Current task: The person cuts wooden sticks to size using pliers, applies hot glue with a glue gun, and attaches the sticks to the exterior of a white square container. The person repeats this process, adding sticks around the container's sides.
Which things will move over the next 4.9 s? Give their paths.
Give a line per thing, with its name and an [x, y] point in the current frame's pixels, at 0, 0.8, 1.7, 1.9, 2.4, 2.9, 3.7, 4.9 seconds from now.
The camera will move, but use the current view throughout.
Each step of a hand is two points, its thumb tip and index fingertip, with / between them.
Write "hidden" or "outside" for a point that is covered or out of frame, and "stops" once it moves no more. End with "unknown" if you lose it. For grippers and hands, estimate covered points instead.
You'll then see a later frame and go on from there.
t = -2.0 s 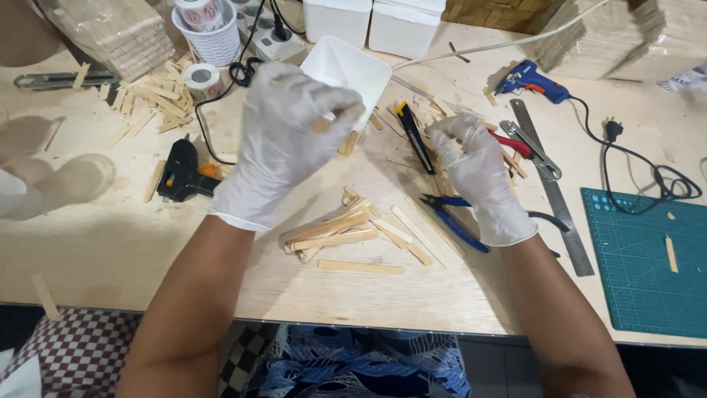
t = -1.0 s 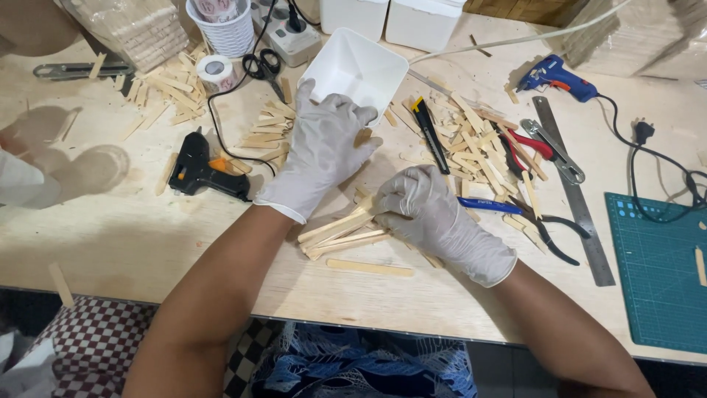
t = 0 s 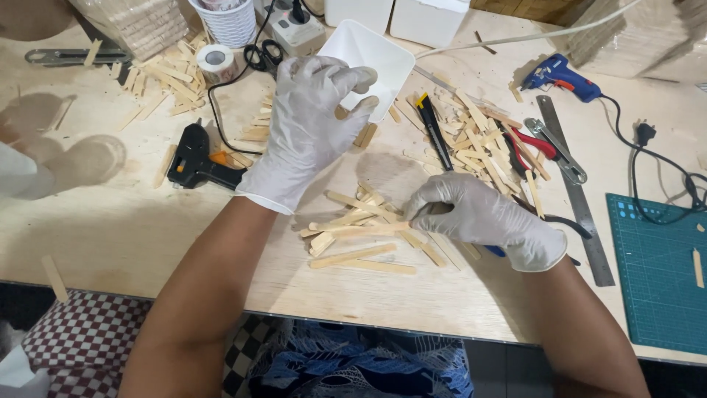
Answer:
white square plastic container: [367, 72] [363, 72] [402, 94] [400, 93] [400, 91] [402, 89] [397, 89] [385, 84]
pale wooden craft stick: hidden [345, 232] [411, 132] [411, 132] [410, 129] [407, 133] [401, 138] [410, 142]
left hand: [373, 100]/[368, 80] [395, 153]/[375, 94] [401, 141]/[392, 118] [400, 143]/[392, 123] [408, 143]/[399, 125] [416, 133]/[403, 129] [415, 133]/[397, 143] [398, 138]/[388, 117]
right hand: [412, 227]/[405, 217] [364, 236]/[374, 229] [430, 150]/[436, 149] [424, 147]/[431, 145] [422, 147]/[430, 147] [421, 152]/[427, 148] [415, 155]/[423, 149] [467, 239]/[491, 190]

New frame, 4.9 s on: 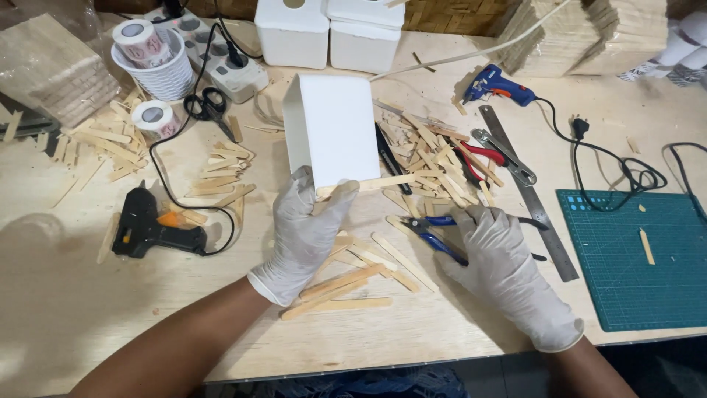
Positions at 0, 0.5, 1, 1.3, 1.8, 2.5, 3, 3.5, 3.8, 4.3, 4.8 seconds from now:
white square plastic container: [333, 133] [330, 144] [333, 152] [334, 153] [335, 154] [338, 156] [337, 157] [252, 131] [266, 132] stops
blue-handled cutting pliers: [433, 233] [412, 257] [403, 247] [403, 247] [403, 246] [406, 248] [417, 239] [421, 235] [413, 213] [403, 225] [396, 229]
pale wooden craft stick: [367, 185] [367, 201] [371, 211] [371, 213] [373, 213] [374, 215] [393, 201] [388, 202] [375, 182] [376, 197] [362, 205]
left hand: [354, 182]/[341, 163] [351, 209]/[344, 179] [354, 217]/[348, 197] [355, 222]/[348, 197] [354, 220]/[341, 193] [354, 218]/[348, 194] [358, 221]/[351, 190] [304, 171]/[305, 187] [316, 179]/[307, 152] [354, 205]/[364, 203] [346, 212]/[357, 228]
right hand: [441, 260]/[455, 209] [444, 270]/[389, 280] [420, 265]/[390, 244] [421, 264]/[392, 241] [415, 265]/[398, 231] [415, 266]/[396, 264] [427, 258]/[406, 257] [430, 254]/[419, 247] [419, 227]/[416, 216] [404, 234]/[400, 219] [402, 246]/[403, 232]

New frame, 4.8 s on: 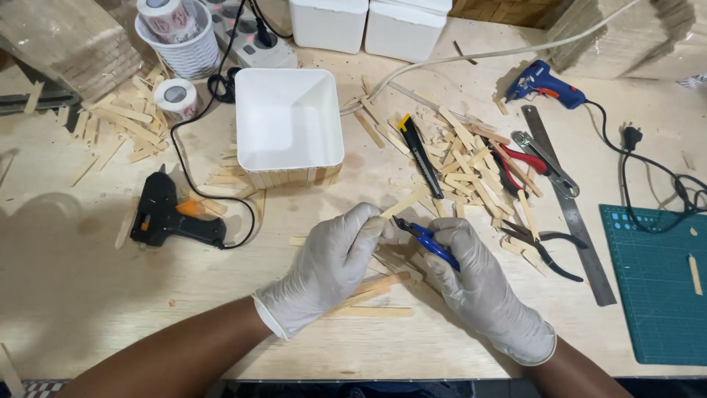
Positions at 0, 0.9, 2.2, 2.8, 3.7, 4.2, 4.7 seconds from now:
blue-handled cutting pliers: [425, 239] [425, 254] [418, 254] [417, 255] [423, 257] [427, 260] [435, 271]
pale wooden craft stick: [392, 211] [391, 225] [395, 226] [395, 230] [403, 233] [406, 241] [411, 252]
left hand: [376, 220]/[386, 236] [379, 237]/[388, 250] [388, 239]/[395, 254] [390, 242]/[398, 256] [396, 248]/[403, 262] [400, 255]/[405, 271] [407, 269]/[414, 275]
right hand: [431, 258]/[433, 242] [431, 271]/[420, 260] [430, 274]/[417, 241] [427, 272]/[412, 241] [424, 271]/[413, 250] [428, 277]/[419, 250] [420, 275]/[428, 273]

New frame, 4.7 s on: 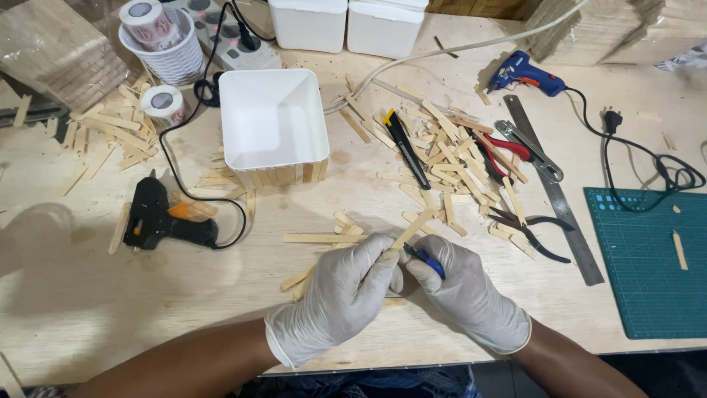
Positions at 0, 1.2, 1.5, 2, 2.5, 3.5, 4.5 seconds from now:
blue-handled cutting pliers: [424, 259] [417, 252] [417, 252] [418, 254] [418, 254] [420, 246] [416, 247]
pale wooden craft stick: [399, 241] [388, 224] [388, 225] [388, 225] [389, 231] [370, 207] [387, 220]
left hand: [393, 255]/[401, 261] [382, 236]/[391, 249] [384, 236]/[392, 249] [384, 236]/[392, 250] [386, 239]/[394, 255] [364, 217]/[377, 234] [382, 229]/[384, 242]
right hand: [410, 264]/[418, 262] [407, 265]/[411, 240] [410, 262]/[415, 244] [410, 262]/[420, 245] [407, 263]/[405, 244] [410, 255]/[424, 248] [417, 258]/[411, 248]

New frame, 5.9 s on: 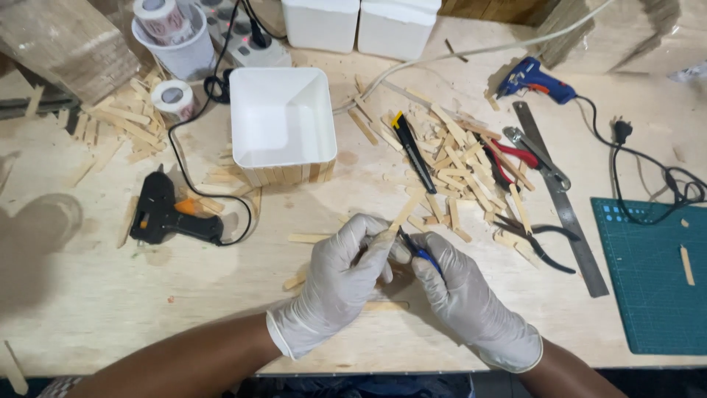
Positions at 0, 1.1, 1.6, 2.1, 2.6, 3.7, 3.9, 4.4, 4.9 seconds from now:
blue-handled cutting pliers: [420, 253] [419, 243] [415, 228] [415, 234] [414, 240] [412, 245] stops
pale wooden craft stick: [394, 227] [390, 222] [382, 210] [380, 211] [383, 213] [385, 217] [384, 217] [392, 225] [391, 221]
left hand: [391, 233]/[392, 246] [380, 232]/[391, 228] [377, 216]/[387, 223] [376, 219]/[387, 216] [374, 219]/[386, 224] [374, 228]/[381, 239] [374, 228]/[381, 240] [382, 236]/[390, 242] [386, 232]/[388, 234]
right hand: [417, 262]/[410, 244] [417, 255]/[410, 227] [406, 232]/[405, 228] [400, 242]/[412, 224] [407, 246]/[406, 238] [406, 257]/[411, 244] [407, 259]/[412, 233] [409, 254]/[412, 255] [406, 251]/[396, 241]

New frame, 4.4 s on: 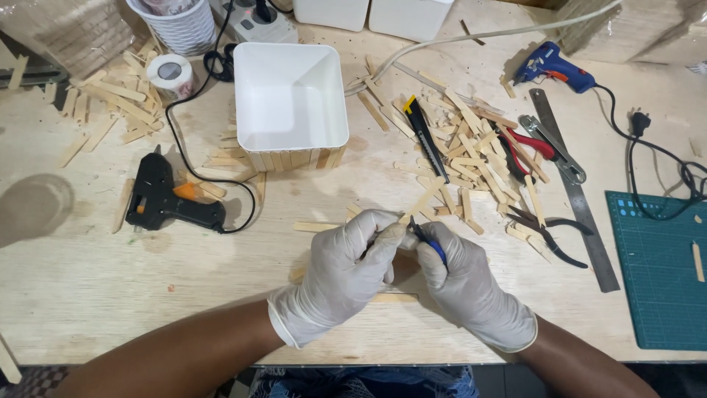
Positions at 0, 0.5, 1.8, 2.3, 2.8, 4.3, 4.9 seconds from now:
blue-handled cutting pliers: [430, 241] [425, 241] [433, 220] [433, 228] [436, 226] [431, 239] [428, 234]
pale wooden craft stick: [407, 217] [407, 212] [409, 195] [407, 196] [405, 200] [404, 211] [409, 209]
left hand: [398, 228]/[405, 235] [403, 224]/[406, 227] [409, 212]/[413, 213] [386, 194]/[406, 216] [407, 207]/[402, 216] [403, 227]/[403, 225] [409, 220]/[410, 227]
right hand: [423, 247]/[425, 248] [421, 244]/[409, 233] [422, 224]/[428, 209] [415, 233]/[429, 229] [416, 237]/[422, 227] [423, 242]/[415, 231] [419, 239]/[412, 252]

